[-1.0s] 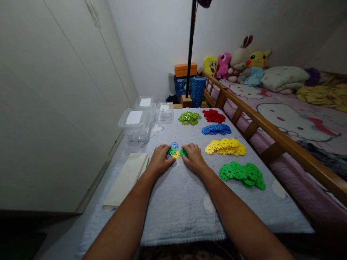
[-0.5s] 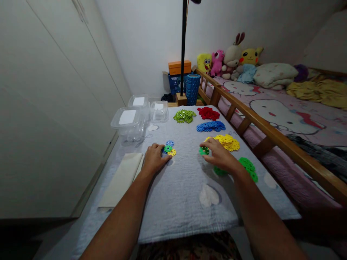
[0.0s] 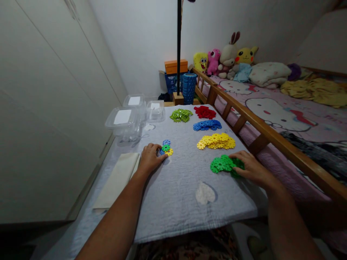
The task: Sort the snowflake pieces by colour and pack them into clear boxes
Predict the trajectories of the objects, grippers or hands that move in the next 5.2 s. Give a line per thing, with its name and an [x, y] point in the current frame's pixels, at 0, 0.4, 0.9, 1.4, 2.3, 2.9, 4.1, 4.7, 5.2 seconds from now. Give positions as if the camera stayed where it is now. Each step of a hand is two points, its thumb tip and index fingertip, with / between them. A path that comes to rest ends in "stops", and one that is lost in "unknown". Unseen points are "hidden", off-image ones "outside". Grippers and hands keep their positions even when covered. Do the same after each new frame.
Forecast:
green snowflake piece: [166, 148] [166, 148] [168, 148] [179, 146] [224, 158] hidden hidden hidden hidden
yellow snowflake piece: [169, 152] [169, 152] [169, 152] [169, 152] [169, 152] [169, 152] [169, 153] [218, 136] hidden
right hand: [234, 167]/[227, 158] [218, 159]/[212, 151] [169, 153]/[166, 147] [180, 148]/[176, 148] [221, 158]/[218, 158] [205, 156]/[200, 156] [168, 157]/[169, 152] [217, 139]/[214, 134] [201, 139]/[199, 133]

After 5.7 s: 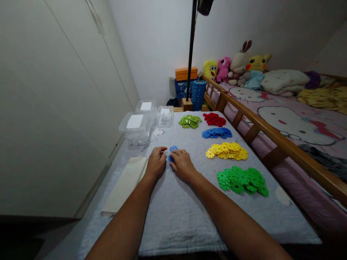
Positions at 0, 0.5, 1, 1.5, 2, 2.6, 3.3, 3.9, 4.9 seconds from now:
blue snowflake piece: [171, 158] [177, 162] [214, 131] hidden hidden hidden hidden hidden hidden
blue snowflake piece: [173, 149] [173, 149] [173, 149] [173, 149] [173, 149] [176, 148] [224, 128] hidden hidden
right hand: [171, 163]/[169, 157] [178, 166]/[176, 162] [214, 134]/[211, 130] [216, 130]/[212, 126] [181, 148]/[179, 144] [179, 150]/[177, 145] [225, 130]/[224, 126] [225, 128]/[223, 125] [178, 172]/[177, 168]

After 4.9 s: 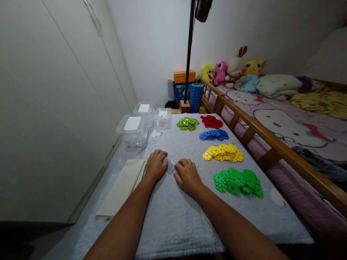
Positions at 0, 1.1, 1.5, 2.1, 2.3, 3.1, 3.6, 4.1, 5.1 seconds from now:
clear plastic box: [133, 131] [133, 131] [134, 130] [160, 135] [175, 150] [178, 150] [178, 154] [180, 153] [181, 152]
clear lid with white label: [132, 123] [132, 123] [133, 123] [160, 128] [174, 144] [178, 144] [170, 141] [152, 150] [157, 149]
left hand: [166, 159]/[168, 155] [150, 134]/[131, 121] [145, 132]/[135, 127] [167, 144]/[160, 136] [181, 159]/[175, 150] [170, 160]/[165, 150] [160, 154]/[158, 149] [145, 152]/[142, 145] [148, 153]/[145, 147]
right hand: [175, 174]/[174, 170] [176, 174]/[174, 170] [176, 174]/[175, 170] [182, 165]/[179, 158] [188, 159]/[188, 150] [187, 160]/[189, 149] [182, 165]/[185, 148] [183, 167]/[181, 162] [188, 164]/[184, 163]

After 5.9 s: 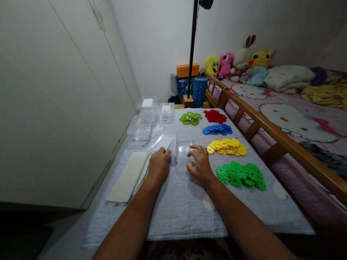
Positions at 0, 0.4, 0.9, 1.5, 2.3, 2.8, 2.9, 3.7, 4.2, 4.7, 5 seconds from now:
clear plastic box: [186, 147] [187, 147] [187, 148] [188, 149] [187, 150] [187, 152] [188, 153] [190, 154] [191, 155] stops
green snowflake piece: hidden hidden hidden hidden hidden hidden hidden [246, 171] [227, 164] [196, 164] [192, 165]
left hand: [167, 157]/[170, 155] [169, 158]/[168, 151] [172, 159]/[165, 148] [173, 156]/[162, 149] [176, 153]/[177, 147] [180, 156]/[179, 152] [180, 156]/[179, 152] [182, 157]/[178, 146] [181, 156]/[177, 146] [181, 159]/[178, 147] [181, 159]/[178, 147]
right hand: [191, 162]/[188, 158] [191, 163]/[188, 160] [189, 163]/[189, 162] [190, 161]/[189, 162] [190, 161]/[189, 163] [195, 155]/[194, 158] [203, 152]/[202, 154] [241, 173]/[238, 166] [230, 161]/[230, 164] [196, 160]/[194, 163] [215, 152]/[210, 150]

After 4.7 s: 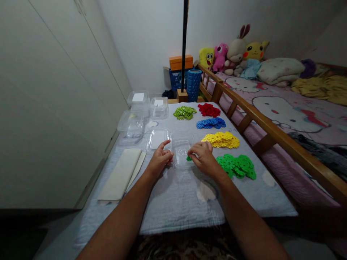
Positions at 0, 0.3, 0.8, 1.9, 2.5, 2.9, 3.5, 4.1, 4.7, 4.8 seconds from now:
green snowflake piece: hidden hidden [234, 162] [189, 157] [190, 159] [190, 159] [190, 159] hidden hidden hidden
green snowflake piece: hidden hidden hidden hidden hidden [229, 169] [231, 169] [190, 160] stops
right hand: [190, 155]/[187, 157] [208, 146]/[204, 144] [231, 164]/[226, 158] [190, 154]/[187, 155] [222, 156]/[219, 154] [228, 171]/[225, 166] [227, 171]/[227, 173] [189, 158]/[186, 158] [224, 155]/[221, 152] [226, 160]/[222, 156]

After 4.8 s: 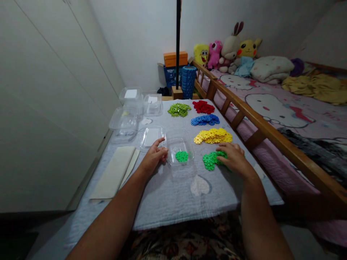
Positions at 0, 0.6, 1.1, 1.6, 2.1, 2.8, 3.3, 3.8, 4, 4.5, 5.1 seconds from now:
green snowflake piece: hidden [224, 155] [224, 154] [210, 152] [176, 158] stops
green snowflake piece: hidden hidden hidden hidden hidden [239, 157] [239, 157] [239, 158] [240, 158] [232, 154] [182, 155]
right hand: [219, 155]/[216, 151] [222, 157]/[219, 150] [222, 157]/[219, 151] [211, 150]/[210, 149] [180, 154]/[176, 155] [234, 160]/[232, 153] [234, 160]/[232, 153] [234, 159]/[232, 154] [236, 160]/[234, 155] [225, 157]/[223, 152] [183, 156]/[184, 151]

